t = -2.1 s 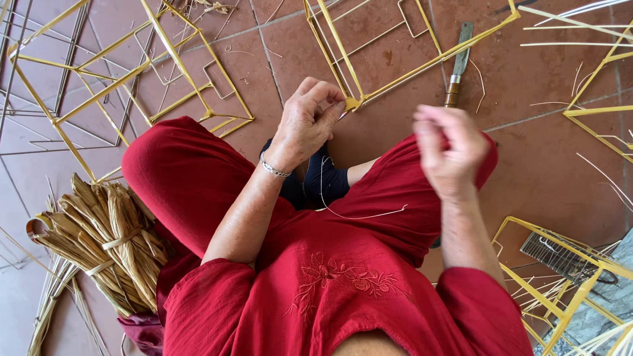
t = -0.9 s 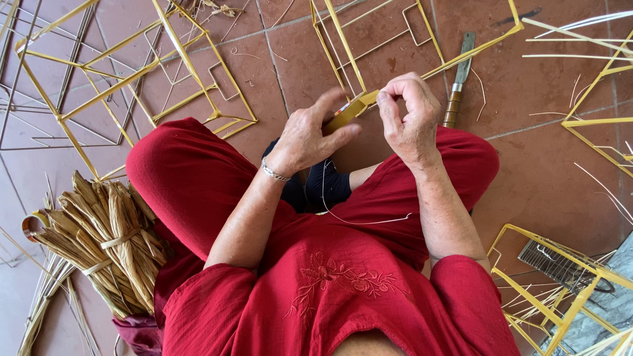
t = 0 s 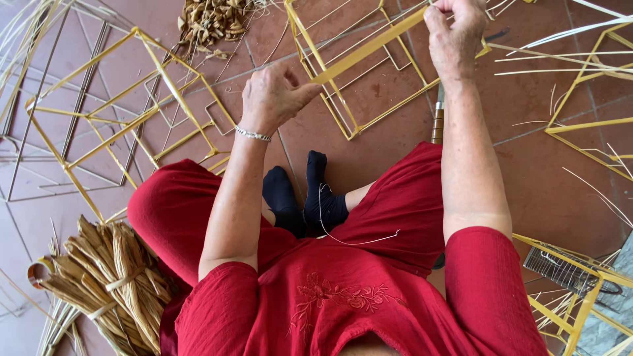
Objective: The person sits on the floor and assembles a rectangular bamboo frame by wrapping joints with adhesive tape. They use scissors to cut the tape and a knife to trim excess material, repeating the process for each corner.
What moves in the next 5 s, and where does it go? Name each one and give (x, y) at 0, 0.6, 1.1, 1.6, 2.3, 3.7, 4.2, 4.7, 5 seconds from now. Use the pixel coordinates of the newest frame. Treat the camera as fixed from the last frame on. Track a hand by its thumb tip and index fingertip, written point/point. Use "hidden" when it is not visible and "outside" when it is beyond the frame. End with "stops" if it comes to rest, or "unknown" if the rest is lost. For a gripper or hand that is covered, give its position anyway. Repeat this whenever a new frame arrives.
yellow-taped rectangular frame: (381, 49) (388, 46) (389, 46) (383, 41) (385, 35) (386, 59) (380, 67) (392, 48) (392, 48)
roll of yellow tape with orange label: (292, 97) (299, 97) hidden hidden (281, 104) hidden hidden (325, 94) (326, 96)
left hand: (317, 87)/(293, 90) (333, 69)/(307, 75) (331, 70)/(316, 59) (326, 70)/(320, 68) (322, 69)/(322, 65) (331, 69)/(326, 71) (333, 68)/(325, 61) (333, 69)/(327, 71) (338, 68)/(327, 76)
right hand: (434, 12)/(437, 14) (441, 4)/(444, 6) outside/(437, 8) (428, 11)/(419, 15) (369, 31)/(370, 39) (515, 142)/(515, 141) (438, 215)/(449, 215) (438, 205)/(460, 200) (444, 207)/(458, 203)

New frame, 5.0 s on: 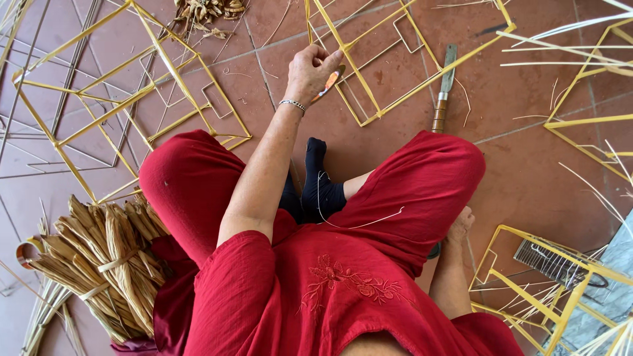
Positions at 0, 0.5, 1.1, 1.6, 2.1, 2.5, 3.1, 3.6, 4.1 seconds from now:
yellow-taped rectangular frame: (401, 40) (401, 40) (401, 40) (401, 40) (401, 40) (387, 52) (382, 65) (356, 58) (363, 48)
roll of yellow tape with orange label: (327, 82) (323, 84) (330, 81) (333, 82) (324, 115) (367, 143) (317, 97) (272, 63) (287, 43)
large black scissors: (470, 205) (476, 204) (367, 119) (343, 85) (350, 92) (517, 188) (502, 187) stops
left hand: (341, 53)/(329, 62) (332, 60)/(331, 58) (337, 52)/(337, 56) (343, 57)/(342, 59) (342, 101)/(339, 101) (374, 145)/(374, 142) (323, 61)/(328, 62) (270, 13)/(272, 20) outside/(279, 5)
right hand: (440, 200)/(453, 196) (475, 198)/(485, 196) (434, 127)/(405, 133) (396, 82)/(384, 104) (416, 133)/(405, 111) (492, 193)/(513, 188) (482, 192)/(488, 191) (420, 81)/(423, 71) (438, 58)/(433, 48)

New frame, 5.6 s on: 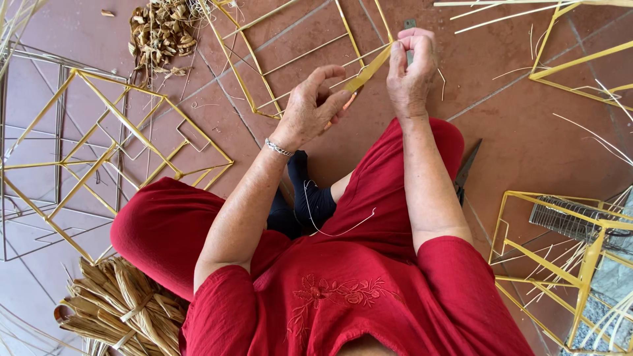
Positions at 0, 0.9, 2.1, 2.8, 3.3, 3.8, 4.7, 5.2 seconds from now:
yellow-taped rectangular frame: (302, 40) (305, 35) (296, 41) (296, 26) (299, 26) (298, 27) (298, 48) (272, 50)
roll of yellow tape with orange label: (341, 101) (294, 104) (220, 142) (252, 131) (251, 134) (251, 133) (285, 115) (293, 118)
left hand: (348, 94)/(343, 72) (292, 86)/(294, 78) (270, 105)/(260, 97) (306, 111)/(304, 105) (311, 107)/(302, 106) (311, 106)/(299, 108) (298, 108)/(276, 84) (300, 103)/(297, 102)
right hand: (398, 42)/(402, 47) (396, 30)/(406, 26) (394, 38)/(385, 39) (395, 15)/(405, 8) (369, 39)/(360, 37) (341, 66)/(331, 74) (442, 178)/(459, 174) (452, 179)/(472, 180)

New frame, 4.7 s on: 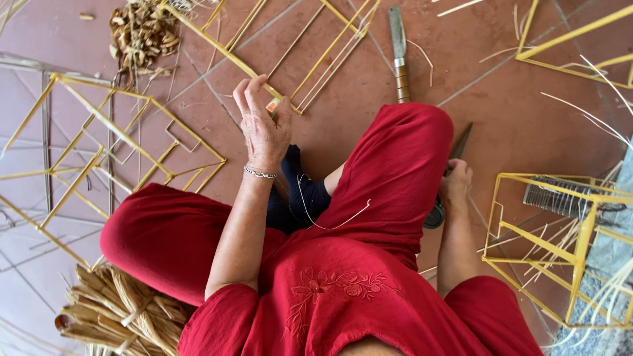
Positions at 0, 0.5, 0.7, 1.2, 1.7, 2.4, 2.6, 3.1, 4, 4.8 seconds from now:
yellow-taped rectangular frame: (277, 35) (250, 38) stops
roll of yellow tape with orange label: (273, 108) (282, 111) (285, 112) (292, 115) (292, 113) (298, 122) (286, 121) (263, 113) (260, 103) (227, 102)
large black scissors: (454, 163) (454, 166) (456, 166) (433, 131) (324, 142) (315, 138) (384, 115) (471, 155) (418, 152) (418, 152)
left hand: (286, 100)/(262, 77) (288, 96)/(285, 95) (291, 93)/(282, 96) (289, 100)/(284, 96) (290, 96)/(287, 96) (295, 103)/(293, 106) (282, 104)/(278, 107) (253, 92)/(251, 93) (271, 90)/(262, 86) (212, 102)/(213, 88)
right hand: (436, 164)/(453, 160) (446, 165)/(466, 165) (446, 165)/(470, 159) (481, 150)/(440, 120) (368, 134)/(350, 132) (341, 141)/(335, 118) (414, 136)/(404, 100) (454, 159)/(474, 154) (277, 84)/(276, 79) outside

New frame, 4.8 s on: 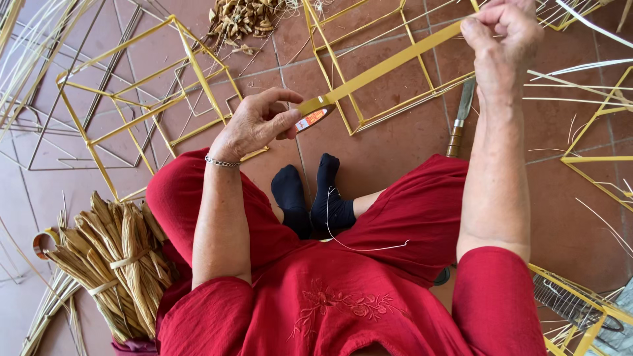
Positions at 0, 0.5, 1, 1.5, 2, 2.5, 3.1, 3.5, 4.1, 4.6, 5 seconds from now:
yellow-taped rectangular frame: (391, 49) (391, 49) (391, 49) (388, 48) (396, 43) (393, 43) (396, 44) (395, 40) (396, 39) (403, 37) (356, 67)
roll of yellow tape with orange label: (310, 115) (300, 97) (302, 92) (293, 90) (285, 89) (285, 90) (301, 85) (312, 82) (330, 94) (328, 89) (364, 73)
left hand: (300, 111)/(301, 98) (329, 74)/(308, 76) (329, 74)/(312, 76) (333, 67)/(337, 58) (339, 68)/(330, 67) (333, 64)/(332, 62) (349, 78)/(329, 37) (319, 74)/(313, 61) (330, 67)/(327, 73) (320, 72)/(325, 92) (354, 58)/(363, 59)

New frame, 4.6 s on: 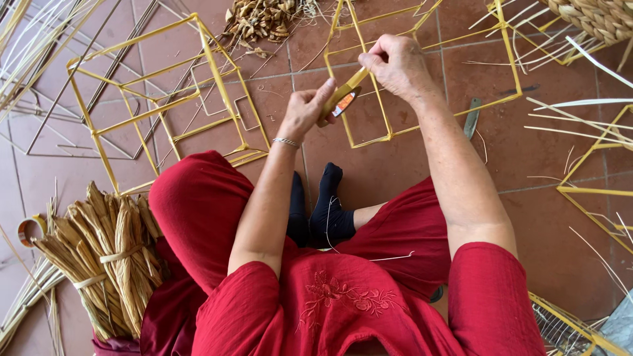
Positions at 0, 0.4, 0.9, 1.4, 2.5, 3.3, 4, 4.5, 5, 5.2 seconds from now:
yellow-taped rectangular frame: (420, 59) (370, 84) (379, 99) (379, 96) (386, 96) (423, 92) (422, 93) (424, 92) stops
roll of yellow tape with orange label: (340, 102) (382, 91) (412, 108) (333, 85) (264, 80) (307, 120) (306, 123) (306, 127) (346, 130) (340, 124)
left hand: (334, 84)/(336, 104) (374, 75)/(382, 77) (414, 96)/(410, 95) (352, 71)/(339, 80) (325, 91)/(316, 82) (371, 114)/(361, 112) (370, 108)/(357, 111) (369, 106)/(358, 107) (347, 114)/(339, 112) (342, 109)/(338, 118)
right hand: (363, 56)/(373, 58) (446, 60)/(440, 68) (442, 106)/(440, 102) (443, 103)/(452, 90) (438, 105)/(448, 108) (469, 78)/(476, 77) (443, 74)/(430, 81) (389, 91)/(379, 95) (385, 88)/(380, 100) (385, 85)/(380, 99)

